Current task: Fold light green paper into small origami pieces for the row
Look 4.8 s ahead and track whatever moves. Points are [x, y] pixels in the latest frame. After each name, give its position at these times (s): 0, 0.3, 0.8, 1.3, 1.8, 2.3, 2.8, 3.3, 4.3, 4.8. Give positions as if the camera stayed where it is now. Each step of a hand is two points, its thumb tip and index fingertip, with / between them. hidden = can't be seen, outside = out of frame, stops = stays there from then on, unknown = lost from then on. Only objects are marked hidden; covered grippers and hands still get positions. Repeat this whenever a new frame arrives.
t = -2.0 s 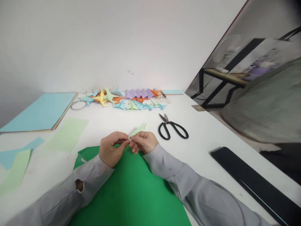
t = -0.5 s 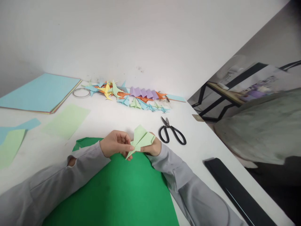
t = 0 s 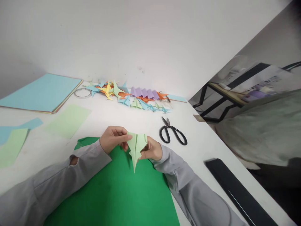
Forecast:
light green paper airplane: [136, 146] [137, 146] [130, 158] [130, 156] [138, 135] [139, 134] [139, 132] [143, 130] [146, 128] [148, 138]
left hand: [135, 136]/[129, 139] [129, 131]/[128, 137] [134, 144]/[136, 141] [131, 131]/[133, 138] [134, 139]/[128, 140] [135, 137]/[130, 138] [135, 140]/[130, 143] [137, 141]/[129, 141] [133, 133]/[129, 138] [130, 130]/[127, 134]
right hand: [138, 159]/[127, 148] [140, 161]/[131, 150] [138, 171]/[130, 168] [137, 169]/[131, 165] [136, 146]/[137, 149] [135, 145]/[133, 145] [135, 142]/[135, 145] [137, 139]/[136, 140] [139, 134]/[139, 136] [139, 137]/[141, 134]

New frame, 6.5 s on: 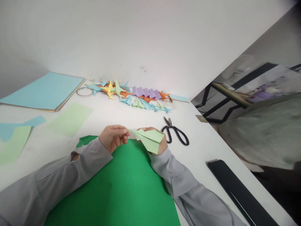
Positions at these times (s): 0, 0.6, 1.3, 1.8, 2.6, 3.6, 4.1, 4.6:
light green paper airplane: [150, 138] [149, 135] [150, 132] [148, 130] [145, 128] [141, 107] [135, 102] [134, 101]
left hand: [130, 131]/[127, 131] [130, 130]/[127, 130] [133, 132]/[131, 130] [133, 135]/[131, 137] [130, 128]/[129, 132] [123, 123]/[124, 121] stops
right hand: [140, 141]/[144, 137] [138, 137]/[143, 134] [140, 135]/[142, 131] [140, 135]/[141, 134] [137, 131]/[137, 131] [140, 111]/[142, 112] [141, 100]/[137, 102] [137, 98]/[134, 102]

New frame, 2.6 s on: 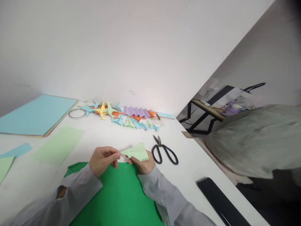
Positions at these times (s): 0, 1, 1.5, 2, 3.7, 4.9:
light green paper airplane: [136, 152] [133, 129] [128, 123] [127, 121] [129, 122] [106, 121]
left hand: [122, 153]/[121, 157] [115, 147]/[116, 145] [116, 147]/[116, 146] [116, 147]/[116, 146] [117, 147]/[117, 147] [103, 142]/[100, 139]
right hand: [129, 156]/[129, 155] [132, 133]/[134, 134] [133, 121]/[129, 123] [129, 119]/[126, 122] [132, 115]/[134, 115] [102, 120]/[103, 121]

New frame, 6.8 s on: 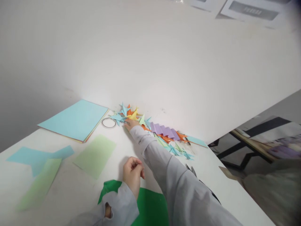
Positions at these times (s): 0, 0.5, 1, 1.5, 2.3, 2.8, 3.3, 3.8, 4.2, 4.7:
light green paper airplane: hidden [131, 130] [131, 130] [128, 130] [139, 139] [136, 133] [139, 134] stops
left hand: [142, 166]/[140, 164] [143, 166]/[141, 165] [143, 166]/[141, 164] [144, 165]/[141, 164] [146, 165]/[142, 164] [147, 164]/[143, 164] [146, 164]/[143, 164] [154, 178]/[146, 181] [156, 176]/[145, 180] [156, 175]/[146, 179]
right hand: [125, 124]/[126, 122] [138, 125]/[138, 126] [143, 124]/[139, 121] [122, 140]/[123, 132] [141, 158]/[140, 154] [132, 144]/[133, 139] [148, 163]/[144, 159] [176, 189]/[170, 193] [153, 153]/[159, 143] [153, 154]/[156, 142]

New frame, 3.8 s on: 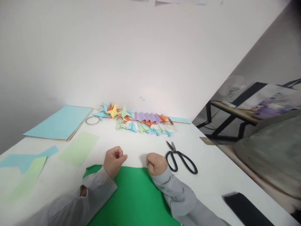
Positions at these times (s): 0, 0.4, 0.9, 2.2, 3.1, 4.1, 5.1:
light green rectangular paper sheet: [79, 148] [79, 148] [79, 148] [75, 148] [135, 162] [135, 153] [136, 146]
left hand: [128, 155]/[120, 159] [128, 153]/[120, 158] [129, 153]/[120, 157] [92, 146]/[93, 147] [126, 145]/[123, 146] [126, 143]/[128, 144] [130, 151]/[131, 138]
right hand: [151, 162]/[147, 166] [133, 138]/[140, 129] [133, 139]/[136, 129] [139, 155]/[137, 144] [137, 154]/[135, 154] [149, 143]/[151, 146] [143, 159]/[135, 155]

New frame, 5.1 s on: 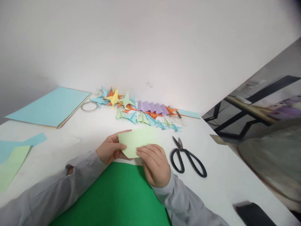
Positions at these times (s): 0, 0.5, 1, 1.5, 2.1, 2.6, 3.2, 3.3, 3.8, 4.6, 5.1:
light green rectangular paper sheet: [138, 142] [138, 142] [137, 142] [137, 142] [134, 144] [134, 140] [138, 138] [138, 139] [138, 140] [139, 148] [136, 149]
left hand: [129, 147]/[131, 131] [129, 148]/[132, 135] [129, 149]/[133, 139] [130, 148]/[133, 140] [126, 142]/[128, 134] [131, 149]/[130, 133] [129, 145]/[124, 145] [129, 145]/[124, 145] [128, 141]/[123, 138] [138, 167]/[140, 151] [141, 171]/[139, 154]
right hand: [145, 158]/[136, 153] [142, 158]/[136, 154] [142, 158]/[135, 154] [141, 158]/[136, 155] [140, 159]/[132, 149] [144, 151]/[138, 150] [141, 151]/[143, 140] [142, 151]/[143, 144] [139, 153]/[141, 150] [141, 154]/[144, 156] [143, 159]/[140, 146]

